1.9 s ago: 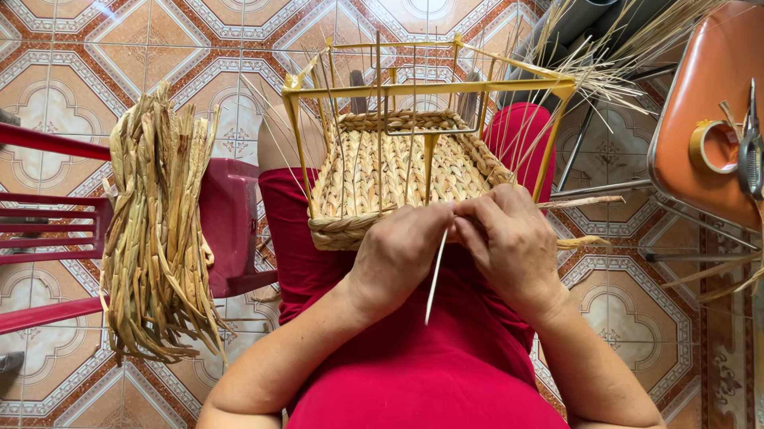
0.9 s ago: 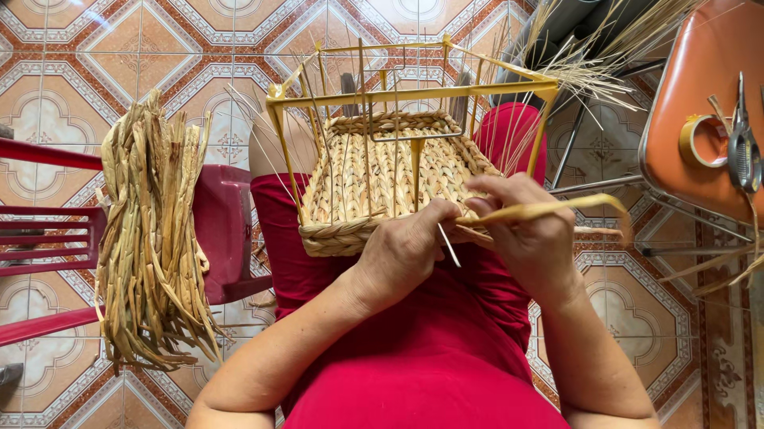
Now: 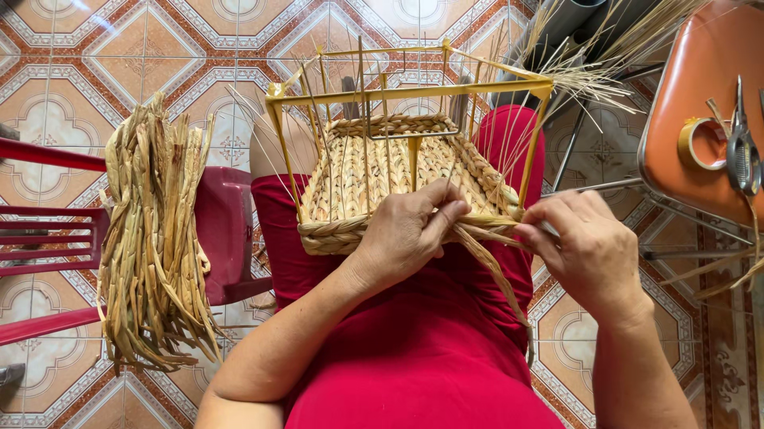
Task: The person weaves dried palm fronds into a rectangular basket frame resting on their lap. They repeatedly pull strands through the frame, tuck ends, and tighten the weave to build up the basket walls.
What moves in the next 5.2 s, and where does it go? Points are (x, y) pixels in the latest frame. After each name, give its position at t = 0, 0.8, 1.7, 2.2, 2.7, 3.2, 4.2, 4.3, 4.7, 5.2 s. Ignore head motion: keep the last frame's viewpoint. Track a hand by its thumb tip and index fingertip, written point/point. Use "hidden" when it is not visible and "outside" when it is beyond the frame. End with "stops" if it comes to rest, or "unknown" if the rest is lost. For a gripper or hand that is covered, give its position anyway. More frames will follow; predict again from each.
short pinkish dried frond: (492, 268) (521, 266) (515, 253) (520, 252) (504, 247) (543, 223) (538, 202) (562, 213) (536, 136) hidden
thin golden dried frond: (513, 225) (628, 212) (528, 212) (519, 219) (532, 224) (538, 256) (541, 290) (538, 279) (545, 277) (542, 274)
left hand: (463, 208)/(462, 210) (480, 217)/(469, 211) (480, 219)/(480, 204) (464, 194)/(464, 179) (479, 208)/(476, 174) (500, 232)/(491, 223) (501, 218)/(498, 206) (504, 214)/(504, 208) (491, 187)/(485, 170) (509, 218)/(505, 183)
right hand: (514, 226)/(528, 218) (521, 239)/(522, 224) (525, 223)/(533, 187) (551, 223)/(553, 203) (513, 278)/(506, 241) (566, 222)/(566, 203) (535, 220)/(554, 197) (527, 225)/(537, 203) (549, 213)/(557, 202) (565, 234)/(573, 218)

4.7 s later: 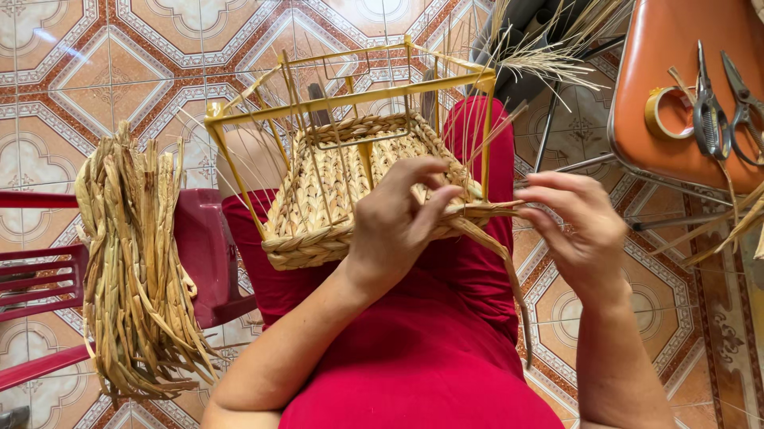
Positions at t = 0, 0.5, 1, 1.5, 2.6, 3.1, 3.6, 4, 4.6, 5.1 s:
thin golden dried frond: (514, 280) (515, 275) (515, 271) (515, 268) (528, 272) (537, 290) hidden hidden hidden hidden
long thick dried frond: hidden hidden (494, 50) (512, 64) (626, 211) (566, 327) (316, 296) (370, 308) (376, 315) (424, 326)
left hand: (453, 193)/(445, 176) (479, 220)/(471, 185) (482, 225)/(465, 222) (481, 196)/(472, 194) (477, 209)/(474, 181) (479, 220)/(481, 211) (475, 202)/(477, 206) (481, 218)/(467, 179) (467, 188)/(466, 170) (442, 242)/(451, 228)
right hand: (518, 210)/(525, 200) (536, 232)/(541, 215) (482, 186)/(484, 166) (485, 151)/(483, 133) (665, 206)/(641, 211) (494, 241)/(503, 211) (486, 197)/(484, 187) (481, 184)/(489, 172) (479, 208)/(492, 164) (472, 222)/(462, 194)

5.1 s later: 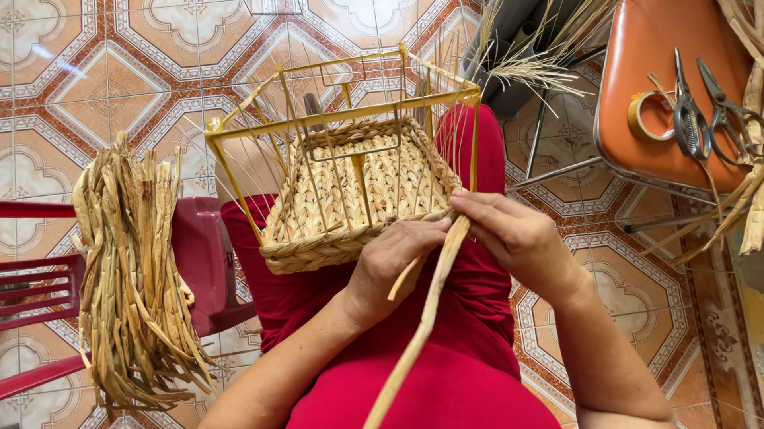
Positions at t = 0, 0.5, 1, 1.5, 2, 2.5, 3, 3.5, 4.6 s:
woven basket with yellow wire frame: (352, 168) (355, 169) (356, 172) (357, 172) (360, 174) (363, 175) (353, 176) (355, 183) (364, 180)
long thick dried frond: (420, 328) (288, 220) (316, 213) (297, 269) (259, 274) (291, 261) (412, 262) (387, 298) (419, 285)
left hand: (436, 244)/(444, 230) (448, 202)/(458, 190) (427, 222)/(428, 193) (457, 237)/(441, 221) (441, 240)/(425, 223) (455, 212)/(444, 202) (406, 234)/(400, 211) (310, 262)/(301, 250) (94, 250)/(91, 248)
right hand: (465, 224)/(454, 196) (468, 197)/(464, 185) (462, 210)/(447, 197) (490, 191)/(494, 179) (449, 210)/(448, 200) (463, 210)/(458, 203) (447, 220)/(434, 207) (476, 217)/(485, 186) (523, 209)/(516, 212)

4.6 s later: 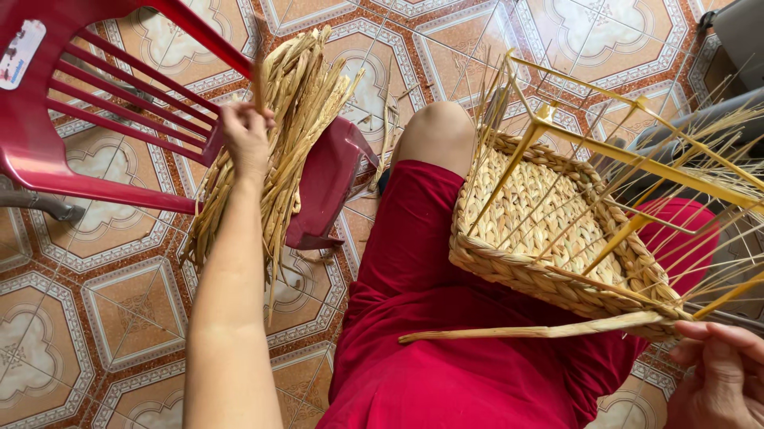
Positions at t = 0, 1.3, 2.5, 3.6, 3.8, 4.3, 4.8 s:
woven basket with yellow wire frame: (573, 214) (649, 246) (653, 234) (645, 235) (669, 243) (639, 237) (664, 241)
long thick dried frond: (537, 331) (640, 346) (510, 309) (450, 364) (459, 353) (510, 341) (501, 287)
tan dried frond: (259, 72) (501, 317) (646, 337) (636, 311) (648, 319) (522, 276) (608, 386)
left hand: (257, 105)/(255, 101) (635, 401)/(684, 370) (665, 325)/(668, 313) (591, 316)/(602, 294) (614, 319)/(620, 301) (641, 299)/(647, 308) (657, 351)/(687, 355)
right hand: (721, 344)/(710, 342) (623, 391)/(641, 384) (673, 338)/(691, 339) (686, 339)/(703, 321) (710, 351)/(727, 334) (655, 313)/(663, 308) (645, 307)/(651, 294)

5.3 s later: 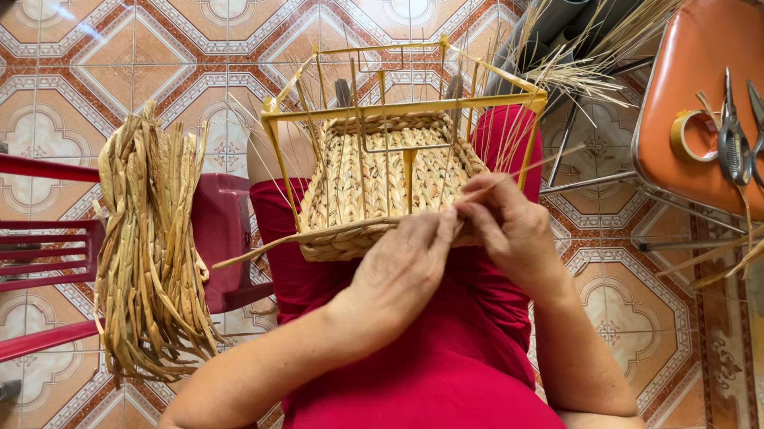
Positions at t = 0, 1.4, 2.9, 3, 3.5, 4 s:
woven basket with yellow wire frame: (398, 158) (400, 166) (396, 169) (400, 167) (410, 168) (408, 169)
long thick dried frond: (316, 235) (272, 301) (264, 255) (257, 252) (413, 108) (375, 297)
tan dried frond: hidden (361, 256) (265, 279) (233, 260) (372, 177) (467, 120)
left hand: (431, 246)/(445, 202) (443, 221)/(444, 194) (411, 233)/(402, 225) (411, 244)/(397, 233) (419, 260)/(414, 240) (402, 205)/(403, 170)
right hand: (467, 205)/(468, 192) (468, 204)/(463, 193) (419, 240)/(417, 216) (424, 226)/(421, 211) (434, 213)/(446, 198) (421, 217)/(423, 213)

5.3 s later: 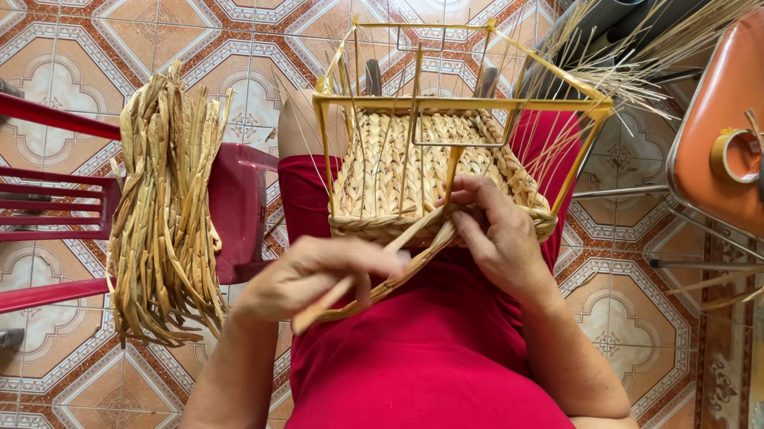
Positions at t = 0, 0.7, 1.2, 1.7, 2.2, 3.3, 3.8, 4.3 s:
long thick dried frond: (388, 286) (352, 262) (322, 242) (222, 222) (302, 80) hidden hidden (364, 260)
tan dried frond: (364, 272) (406, 255) (431, 244) (364, 220) (294, 195) hidden (429, 160) (306, 220)
left hand: (347, 274)/(380, 274) (446, 211)/(441, 215) (434, 273)/(425, 196) (380, 231)/(376, 211) (423, 185)/(422, 177) (371, 238)/(385, 211) (402, 195)/(405, 180) (345, 228)/(347, 209)
right hand: (454, 211)/(452, 185) (467, 212)/(468, 177) (452, 210)/(461, 186) (425, 226)/(421, 200) (452, 207)/(445, 191) (419, 234)/(414, 205) (425, 214)/(418, 201) (409, 208)/(407, 204)

